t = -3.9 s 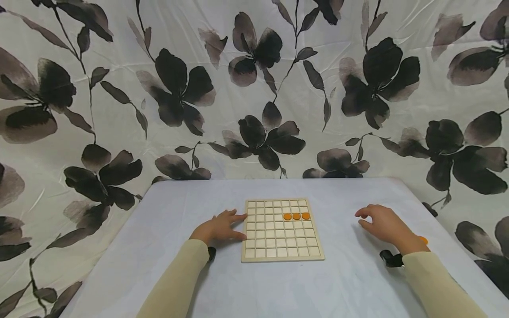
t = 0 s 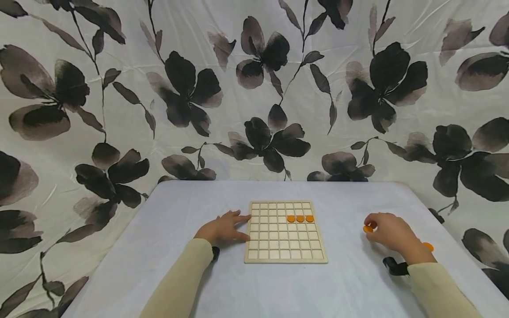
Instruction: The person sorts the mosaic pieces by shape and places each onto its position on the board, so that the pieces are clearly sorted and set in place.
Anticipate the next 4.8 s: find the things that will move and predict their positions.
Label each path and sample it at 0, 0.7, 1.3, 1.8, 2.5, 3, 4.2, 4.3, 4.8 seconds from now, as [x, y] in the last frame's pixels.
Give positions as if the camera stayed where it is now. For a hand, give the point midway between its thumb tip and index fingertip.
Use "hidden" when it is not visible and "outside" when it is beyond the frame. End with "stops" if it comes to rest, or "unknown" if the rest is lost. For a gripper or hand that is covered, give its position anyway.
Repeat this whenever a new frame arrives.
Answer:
orange round mosaic piece: [368, 229] [347, 222] [330, 221] [320, 220] [309, 217] [300, 217] [284, 219] stops
right hand: [358, 230] [335, 225] [319, 223] [310, 221] [297, 218] [289, 217] [273, 218] stops

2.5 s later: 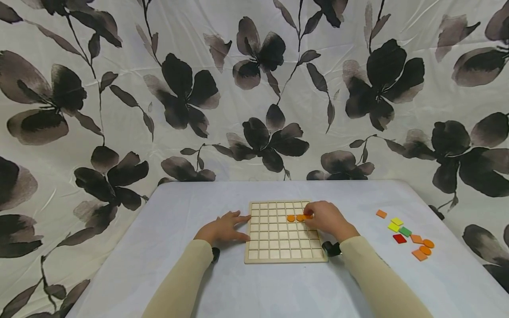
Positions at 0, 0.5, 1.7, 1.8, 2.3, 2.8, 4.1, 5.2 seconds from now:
orange round mosaic piece: [309, 216] [299, 216] [283, 218] stops
right hand: [297, 218] [289, 216] [273, 218] [273, 218] [271, 218] [272, 218] [307, 217] [353, 224]

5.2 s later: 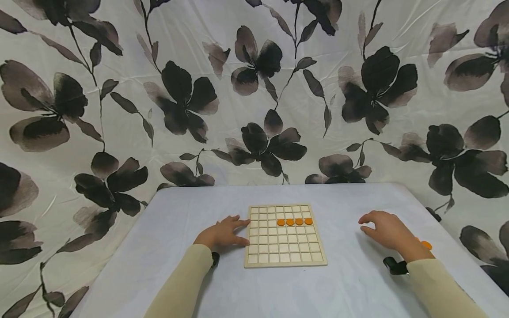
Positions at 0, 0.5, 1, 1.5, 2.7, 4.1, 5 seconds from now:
orange round mosaic piece: hidden hidden hidden hidden [425, 250] [372, 228] [341, 223]
right hand: [351, 226] [375, 232] [395, 238] [405, 247] [411, 253] [360, 230] [330, 225]

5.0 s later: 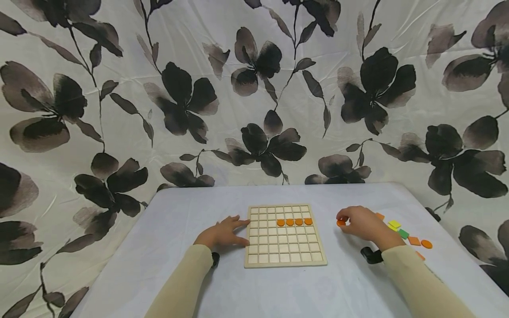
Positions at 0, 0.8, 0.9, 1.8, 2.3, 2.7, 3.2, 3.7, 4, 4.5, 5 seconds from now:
orange round mosaic piece: [341, 223] [320, 220] [316, 219] [298, 220] [289, 220] [282, 221] [276, 222] [274, 222] stops
right hand: [330, 225] [310, 221] [307, 221] [289, 222] [279, 221] [273, 222] [267, 223] stops

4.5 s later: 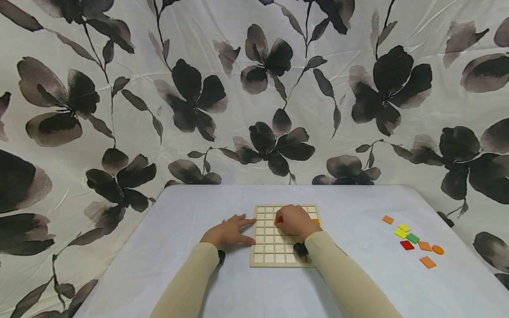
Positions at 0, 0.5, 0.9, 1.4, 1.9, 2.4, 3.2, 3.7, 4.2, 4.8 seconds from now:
right hand: [269, 223] [271, 222] [280, 222] [297, 226] [319, 227] [341, 232] [377, 235] [392, 237] [409, 243] [421, 250]

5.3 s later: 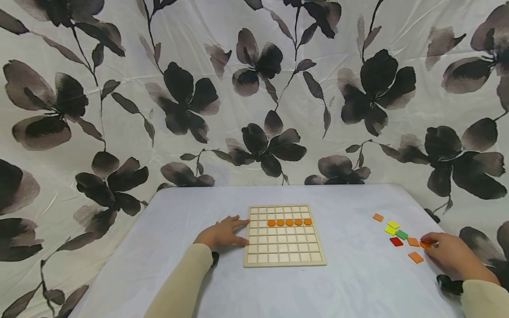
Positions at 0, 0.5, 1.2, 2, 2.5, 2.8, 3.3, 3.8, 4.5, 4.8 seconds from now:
orange round mosaic piece: [425, 245] [425, 244] [418, 240] [389, 231] [368, 226] [355, 223] [331, 223] [316, 223] [296, 222] [290, 223]
right hand: [413, 248] [413, 248] [405, 241] [376, 232] [357, 229] [343, 225] [321, 224] [305, 224] [286, 225] [280, 225]

